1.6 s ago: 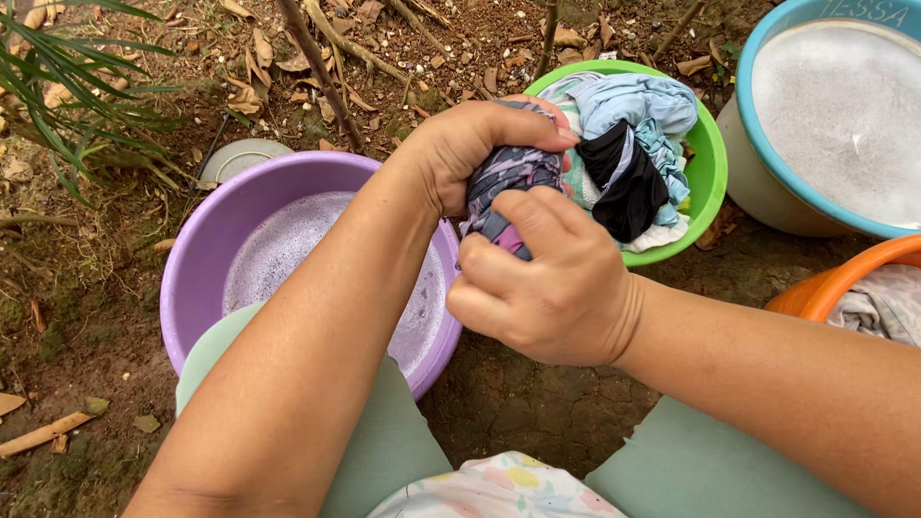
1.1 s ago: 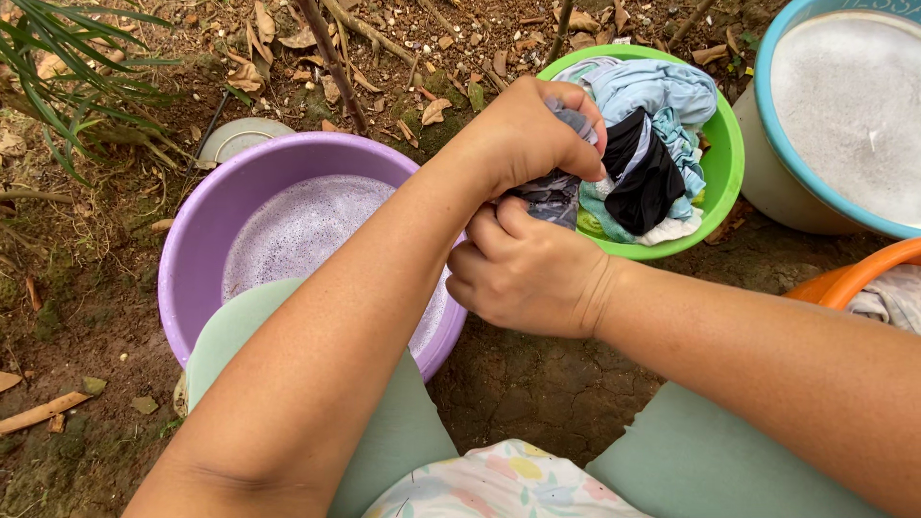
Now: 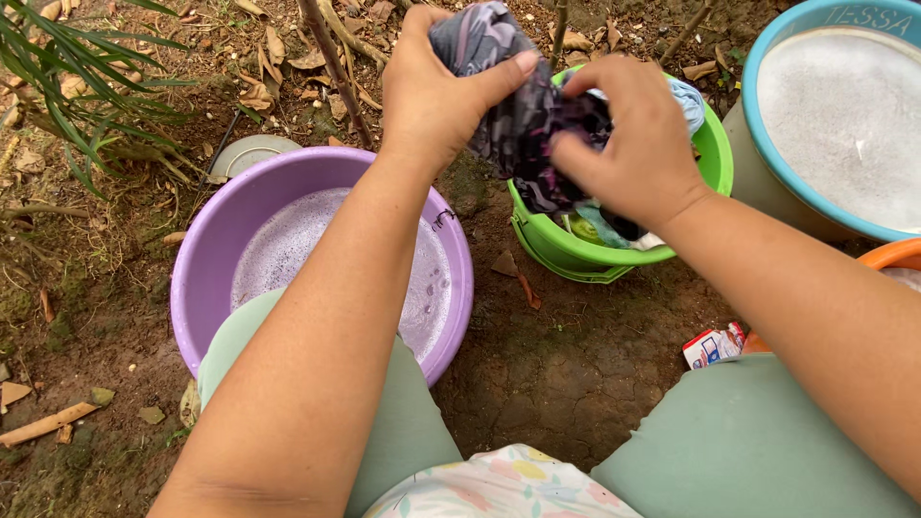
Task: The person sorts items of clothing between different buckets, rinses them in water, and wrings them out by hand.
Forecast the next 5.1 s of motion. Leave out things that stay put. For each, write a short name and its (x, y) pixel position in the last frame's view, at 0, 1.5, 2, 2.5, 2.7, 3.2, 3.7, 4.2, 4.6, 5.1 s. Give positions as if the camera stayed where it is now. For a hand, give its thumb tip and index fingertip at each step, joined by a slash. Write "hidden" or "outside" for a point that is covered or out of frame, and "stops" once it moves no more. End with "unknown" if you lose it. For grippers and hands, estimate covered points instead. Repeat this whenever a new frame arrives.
dark gray and purple patterned garment: (521, 112) (695, 145) (864, 173) outside outside (896, 422) (826, 418) (826, 418) hidden hidden
left hand: (529, 66)/(461, 32) (697, 206)/(690, 115) outside outside outside outside outside/(917, 289) (883, 222)/(831, 192) (654, 174)/(622, 145) (563, 160)/(554, 141)
right hand: (554, 155)/(568, 106) (774, 97)/(798, 49) outside outside outside outside outside (874, 211)/(868, 172) (687, 177)/(684, 149) (583, 153)/(606, 145)

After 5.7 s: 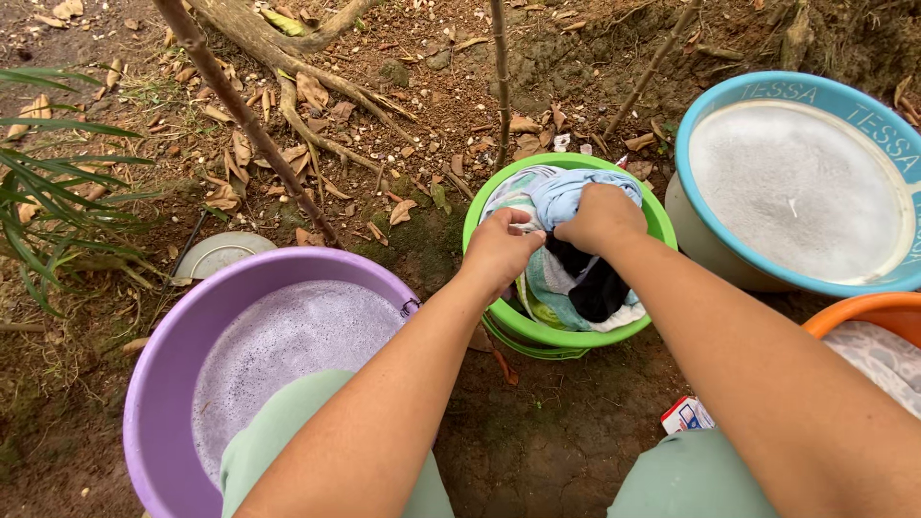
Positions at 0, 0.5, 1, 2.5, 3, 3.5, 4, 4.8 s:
light blue and black garment: (583, 223) (586, 214) (553, 230) (562, 285) (587, 257) (546, 236) (465, 210) (492, 228)
left hand: (541, 240)/(524, 223) (557, 225)/(524, 191) (490, 144)/(504, 159) (541, 305)/(529, 281) (553, 265)/(505, 169) (594, 267)/(571, 216) (522, 162)/(515, 158) (513, 156)/(514, 169)
right hand: (558, 235)/(586, 213) (626, 196)/(609, 175) (623, 239)/(588, 214) (563, 284)/(552, 257) (566, 244)/(563, 183) (542, 164)/(541, 118) (511, 293)/(491, 263) (532, 293)/(516, 165)

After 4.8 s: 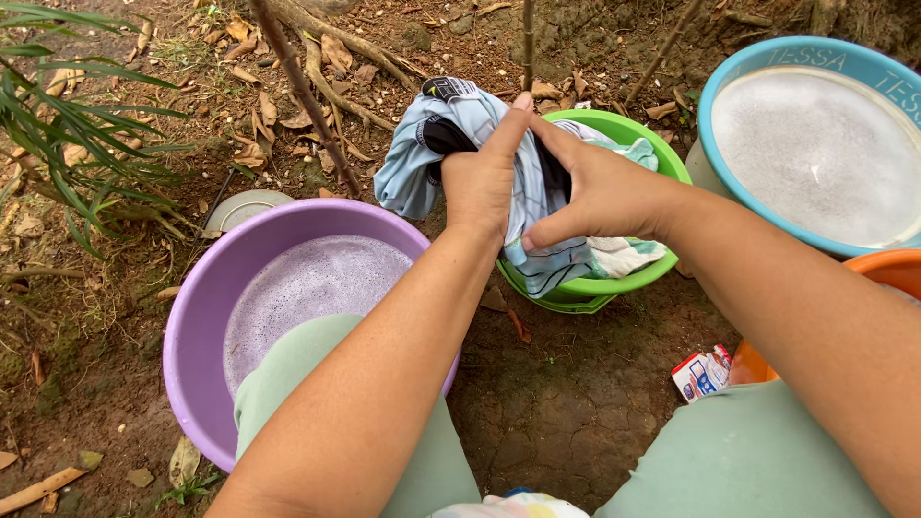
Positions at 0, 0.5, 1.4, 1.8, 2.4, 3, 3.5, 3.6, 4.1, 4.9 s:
light blue and black garment: (497, 180) (539, 177) (698, 201) (866, 232) outside outside (842, 405) stops
left hand: (520, 107)/(520, 123) (540, 102)/(571, 102) (683, 150)/(635, 170) outside/(902, 206) outside outside outside/(859, 350) outside/(859, 343) outside/(840, 278) (572, 169)/(562, 173)
right hand: (534, 244)/(523, 120) (558, 240)/(544, 111) (691, 176)/(721, 143) (894, 186)/(891, 161) outside outside outside outside (915, 304)/outside (581, 175)/(592, 128)

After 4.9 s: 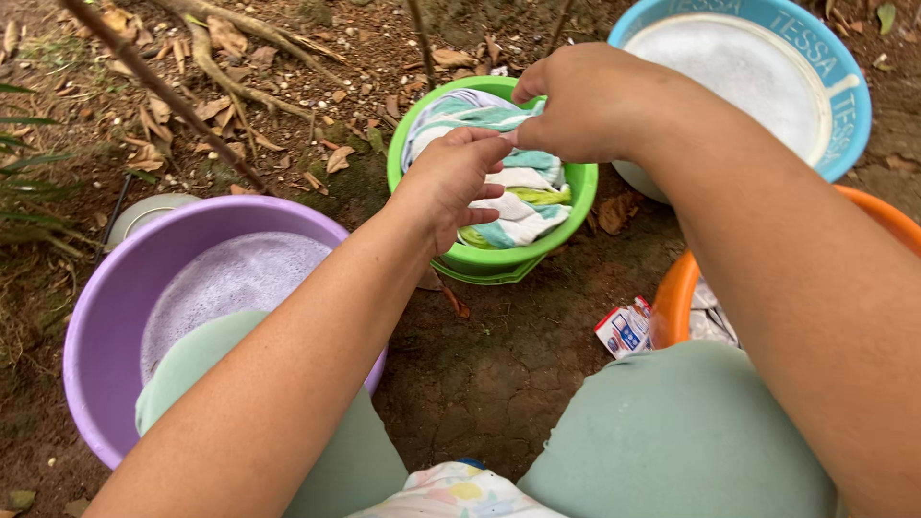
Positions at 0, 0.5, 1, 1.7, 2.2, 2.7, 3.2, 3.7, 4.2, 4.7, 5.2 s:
white, teal and lime striped towel: (511, 187) (511, 187) (509, 158) (524, 140) (485, 128) (402, 129) (411, 127) (414, 127) (363, 98) (360, 112) (421, 137)
left hand: (512, 138)/(505, 145) (441, 143)/(434, 147) (458, 155)/(446, 155) (463, 181)/(422, 115) (459, 138)/(450, 85) (315, 54)/(351, 41) (361, 52)/(384, 63) (428, 95)/(442, 87) (388, 54)/(337, 42) (386, 76)/(338, 79) (421, 97)/(450, 109)
right hand: (521, 143)/(527, 95) (469, 175)/(489, 152) (447, 231)/(480, 171) (546, 123)/(536, 95) (521, 103)/(494, 54) (452, 131)/(422, 82) (410, 169)/(395, 169) (430, 189)/(423, 138) (457, 52)/(406, 82) (458, 80)/(462, 75) (440, 114)/(453, 103)

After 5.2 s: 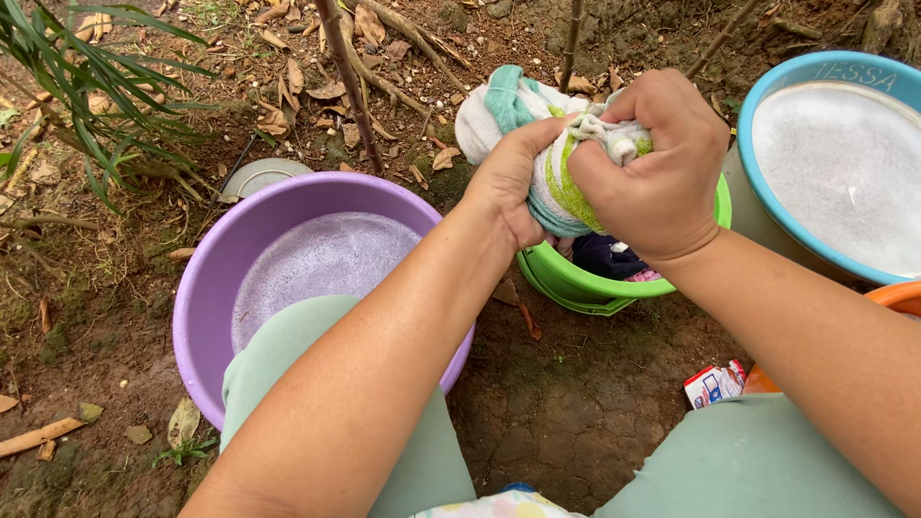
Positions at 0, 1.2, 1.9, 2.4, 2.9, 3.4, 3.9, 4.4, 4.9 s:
white, teal and lime striped towel: (554, 155) (569, 160) (664, 212) (769, 314) outside outside outside outside outside
left hand: (567, 116)/(590, 133) (622, 135)/(605, 127) (734, 218)/(657, 171) (887, 335)/(804, 251) outside outside outside outside outside
right hand: (605, 140)/(623, 133) (584, 240)/(644, 86) (670, 293)/(723, 96) (749, 399)/(860, 180) (872, 478)/outside outside outside outside outside

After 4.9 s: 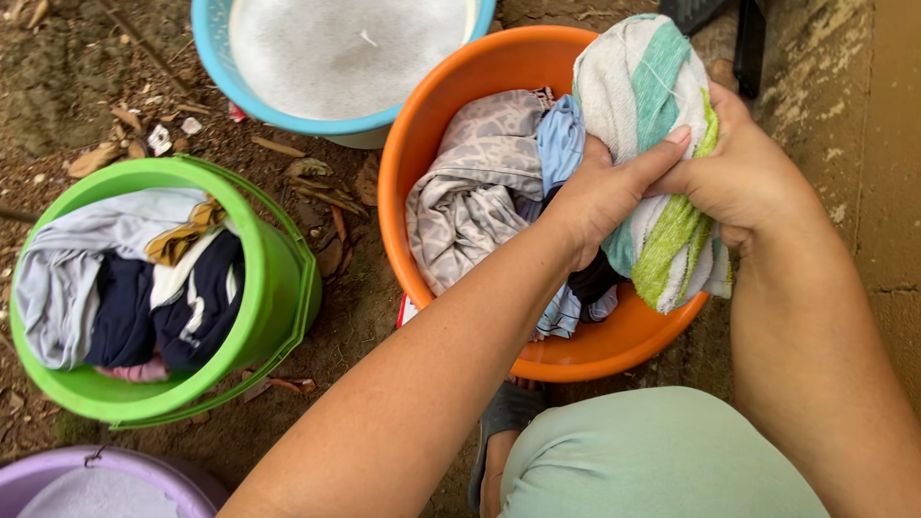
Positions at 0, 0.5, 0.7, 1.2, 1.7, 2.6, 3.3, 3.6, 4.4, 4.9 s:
white, teal and lime striped towel: (655, 158) (639, 192) (641, 222) (641, 222) (641, 222) hidden hidden hidden hidden hidden
pale gray shirt with dark trim: (94, 252) (94, 252) (94, 252) (94, 252) (94, 252) (94, 252) (94, 252) (123, 307) (72, 344) (152, 354)
left hand: (686, 139)/(616, 122) (669, 172)/(591, 172) (650, 171)/(595, 173) (533, 151)/(497, 137) (247, 261)/(268, 255) (75, 362)/(72, 347) (71, 382)/(79, 361) (110, 418)/(50, 340) outside outside
right hand: (640, 173)/(677, 81) (641, 200)/(703, 134) (648, 189)/(687, 128) (529, 181)/(539, 103) (311, 291)/(291, 199) (121, 370)/(121, 350) (170, 350)/(164, 318) (149, 300)/(159, 295) outside outside

